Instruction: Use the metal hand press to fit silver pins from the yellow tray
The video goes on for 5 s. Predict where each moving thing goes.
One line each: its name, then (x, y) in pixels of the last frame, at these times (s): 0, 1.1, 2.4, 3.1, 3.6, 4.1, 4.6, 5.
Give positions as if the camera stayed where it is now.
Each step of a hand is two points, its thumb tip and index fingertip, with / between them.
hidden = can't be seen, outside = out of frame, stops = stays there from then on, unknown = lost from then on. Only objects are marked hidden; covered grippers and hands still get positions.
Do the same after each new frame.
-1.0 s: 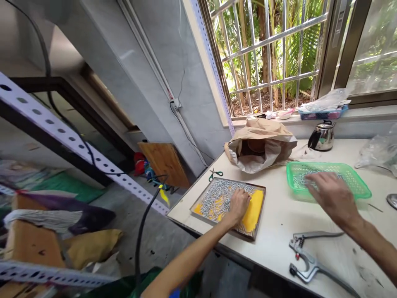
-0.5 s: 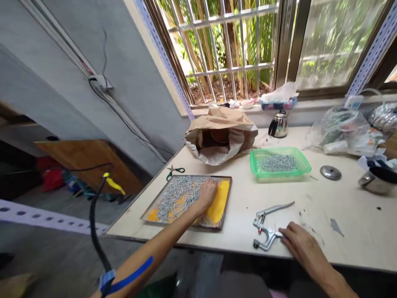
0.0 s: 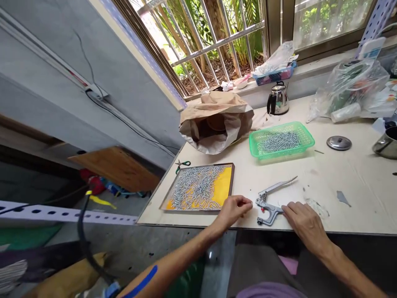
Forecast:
metal hand press pliers: (271, 208) (270, 210) (289, 210) (271, 200) (273, 204) stops
small silver pin: (253, 206) (261, 220) hidden hidden hidden hidden hidden hidden
left hand: (250, 202)/(250, 203) (263, 220)/(258, 222) (288, 220)/(289, 195) (296, 217)/(294, 201) (315, 258)/(305, 234) (216, 171)/(215, 167) (213, 192)/(217, 190) (229, 183)/(229, 189)
right hand: (288, 208)/(284, 213) (287, 215)/(279, 185) (300, 221)/(292, 200) (296, 194)/(292, 187) (263, 207)/(262, 211) (264, 144)/(264, 135) (289, 192)/(285, 176) (285, 206)/(279, 196)

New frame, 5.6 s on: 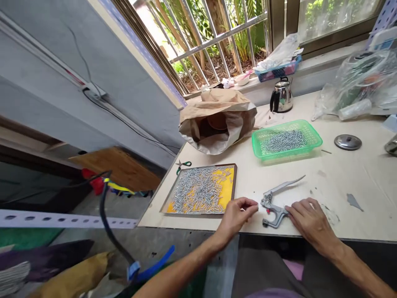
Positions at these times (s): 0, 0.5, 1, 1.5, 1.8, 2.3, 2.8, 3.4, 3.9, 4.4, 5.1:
metal hand press pliers: (277, 209) (277, 212) (277, 215) (277, 214) (285, 212) (293, 203) (276, 209) (272, 212) (272, 212) (276, 213) (277, 216)
small silver pin: (258, 207) (267, 218) (267, 223) (267, 224) hidden hidden hidden hidden hidden hidden hidden
small silver pin: hidden hidden hidden hidden hidden hidden hidden hidden hidden (265, 211) (267, 223)
left hand: (256, 204)/(255, 205) (272, 215)/(266, 220) (268, 223)/(259, 227) (269, 223)/(260, 230) (287, 224)/(285, 203) (296, 211)/(291, 206) (311, 233)/(309, 213) (245, 199)/(249, 200) (228, 178)/(230, 182) (269, 210)/(265, 212) (267, 223)/(264, 228)
right hand: (293, 209)/(286, 210) (293, 211)/(287, 213) (288, 217)/(282, 192) (293, 220)/(280, 190) (293, 220)/(281, 193) (299, 207)/(300, 210) (301, 185)/(298, 187) (262, 212)/(263, 218) (278, 166)/(273, 164) (298, 216)/(296, 226) (303, 220)/(295, 228)

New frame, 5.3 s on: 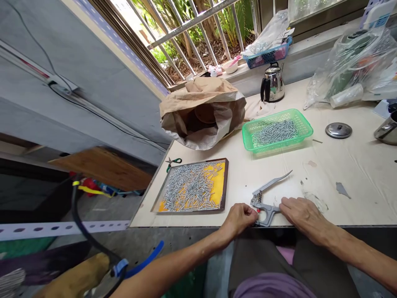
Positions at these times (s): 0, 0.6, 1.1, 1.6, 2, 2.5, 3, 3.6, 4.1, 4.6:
metal hand press pliers: (266, 208) (267, 207) (267, 207) (282, 200) (278, 196) (259, 199) (257, 200) (263, 201) (265, 203) (264, 207)
small silver pin: hidden hidden hidden hidden hidden hidden hidden (239, 185) (256, 208) (256, 216)
left hand: (257, 215)/(254, 221) (256, 215)/(252, 221) (260, 211)/(258, 211) (281, 208)/(282, 196) (282, 203)/(283, 194) (307, 240)/(300, 220) (218, 172)/(220, 174) (236, 185)/(238, 185) (258, 206)/(252, 211) (263, 217)/(253, 219)
right hand: (290, 208)/(284, 216) (284, 214)/(277, 184) (283, 211)/(280, 191) (292, 204)/(289, 198) (289, 199)/(287, 188) (267, 184)/(264, 186) (247, 158)/(242, 159) (282, 203)/(282, 209) (286, 202)/(284, 210) (281, 207)/(277, 199)

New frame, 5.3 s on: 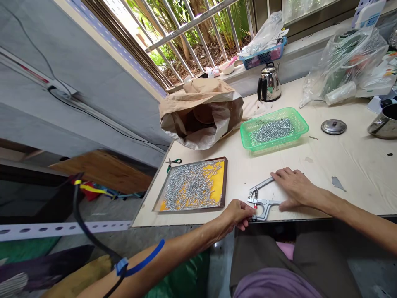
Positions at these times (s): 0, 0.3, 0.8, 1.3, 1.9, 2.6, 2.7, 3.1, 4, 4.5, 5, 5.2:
metal hand press pliers: (263, 203) (263, 202) (274, 197) (276, 194) (262, 196) (259, 200) (259, 200) (259, 200) (259, 200) (262, 200) stops
small silver pin: hidden hidden hidden hidden hidden hidden hidden (212, 173) (204, 178) (241, 196) (247, 201) (249, 202)
left hand: (262, 210)/(252, 216) (259, 210)/(250, 217) (279, 205)/(278, 184) (279, 197)/(277, 192) (301, 227)/(295, 205) (219, 167)/(220, 168) (219, 167)/(221, 169) (214, 169)/(214, 175) (204, 179)/(205, 176) (238, 197)/(242, 198) (240, 199)/(242, 202) (251, 201)/(247, 204)
right hand: (281, 207)/(272, 177) (279, 204)/(276, 184) (286, 202)/(280, 185) (286, 194)/(284, 193) (268, 179)/(267, 181) (256, 142)/(256, 136) (264, 131)/(264, 124) (223, 168)/(218, 170) (208, 176)/(206, 179) (277, 204)/(275, 207) (286, 201)/(283, 209) (288, 203)/(284, 211)

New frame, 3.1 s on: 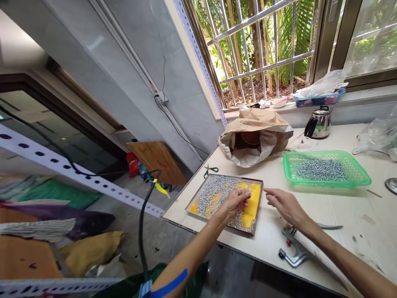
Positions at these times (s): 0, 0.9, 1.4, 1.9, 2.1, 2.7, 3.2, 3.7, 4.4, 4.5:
metal hand press pliers: (295, 246) (295, 246) (299, 247) (303, 248) (303, 249) (304, 254) (302, 253) (304, 252) (326, 252) (326, 250)
small silver pin: (250, 194) (242, 197) (276, 232) (283, 241) (285, 244) (292, 261) (292, 261) (291, 261) hidden hidden
left hand: (254, 191)/(250, 197) (241, 198)/(242, 195) (272, 232)/(277, 234) (273, 235)/(274, 239) (288, 243)/(282, 244) (301, 263)/(288, 264) (302, 264)/(287, 264) (298, 261)/(286, 264) (330, 262)/(325, 246) (329, 257)/(323, 248)
right hand: (268, 195)/(261, 194) (247, 196)/(244, 198) (326, 262)/(320, 266) (337, 264)/(331, 273) (341, 268)/(333, 277) (348, 279)/(331, 278) (330, 272)/(315, 224) (332, 267)/(316, 230) (336, 257)/(333, 254) (337, 253)/(335, 258)

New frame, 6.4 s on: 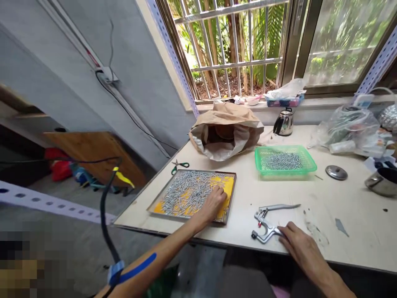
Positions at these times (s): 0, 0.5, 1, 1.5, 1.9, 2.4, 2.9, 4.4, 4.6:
metal hand press pliers: (268, 227) (266, 229) (266, 231) (265, 231) (265, 231) (277, 230) (281, 224) (265, 224) (265, 222)
small silver pin: hidden (257, 232) (255, 237) (255, 240) (255, 240) hidden hidden hidden hidden
left hand: (224, 197)/(225, 203) (260, 231)/(254, 234) (258, 239)/(253, 241) (261, 242)/(252, 242) (261, 241)/(252, 241) (274, 240)/(277, 222) (281, 228)/(279, 225) (224, 178)/(225, 181) (221, 187)/(220, 189)
right hand: (283, 234)/(276, 234) (288, 233)/(279, 234) (287, 232)/(281, 238) (279, 236)/(275, 218) (283, 243)/(275, 208) (283, 238)/(278, 219) (291, 224)/(289, 229) (283, 228)/(278, 228) (282, 228)/(277, 228)

